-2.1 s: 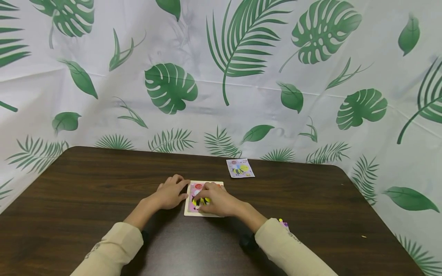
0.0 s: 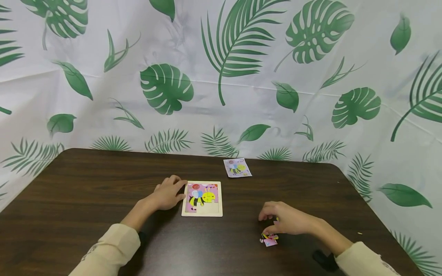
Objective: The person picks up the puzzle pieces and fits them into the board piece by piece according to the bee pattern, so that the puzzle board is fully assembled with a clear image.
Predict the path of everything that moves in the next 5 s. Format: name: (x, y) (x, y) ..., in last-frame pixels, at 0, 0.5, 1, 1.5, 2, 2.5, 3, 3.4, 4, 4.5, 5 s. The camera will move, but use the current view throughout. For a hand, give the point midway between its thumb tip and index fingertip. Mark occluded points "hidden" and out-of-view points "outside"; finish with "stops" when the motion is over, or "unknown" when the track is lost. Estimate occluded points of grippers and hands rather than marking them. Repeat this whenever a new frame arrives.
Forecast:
pink puzzle piece with yellow and black bee stripes: (269, 240) (269, 238) (269, 238) (268, 237) (268, 236) (268, 236) (268, 234) (265, 231) (257, 226) (245, 220) (231, 212)
right hand: (263, 228) (269, 237) (270, 239) (270, 238) (272, 237) (272, 237) (272, 235) (271, 231) (262, 227) (250, 220) (235, 213)

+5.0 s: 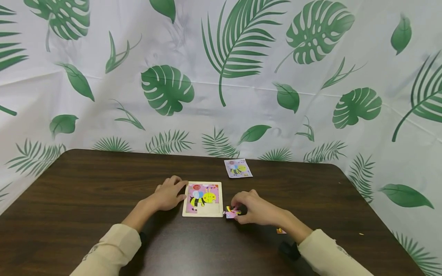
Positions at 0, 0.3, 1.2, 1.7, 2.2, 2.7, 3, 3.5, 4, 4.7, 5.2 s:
pink puzzle piece with yellow and black bee stripes: (231, 212) (222, 208) (203, 206) stops
right hand: (236, 213) (228, 209) (208, 207) (207, 208) (206, 208) (205, 210) (205, 210) (205, 210) (210, 209) (222, 208) (237, 208)

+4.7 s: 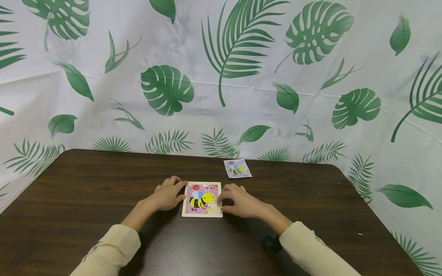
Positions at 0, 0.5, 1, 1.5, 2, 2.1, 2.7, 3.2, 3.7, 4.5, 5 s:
pink corner puzzle piece with orange patch: hidden (281, 227) (281, 227) (281, 226) (280, 226) (280, 226) (278, 224) (276, 222) (263, 217) (234, 211) (221, 208)
right hand: (221, 208) (236, 208) (263, 215) (283, 226) stops

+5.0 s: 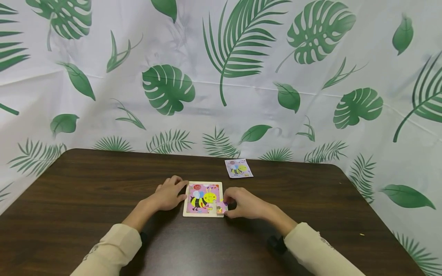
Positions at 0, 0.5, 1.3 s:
pink corner puzzle piece with orange patch: (222, 208) (213, 208) (213, 208)

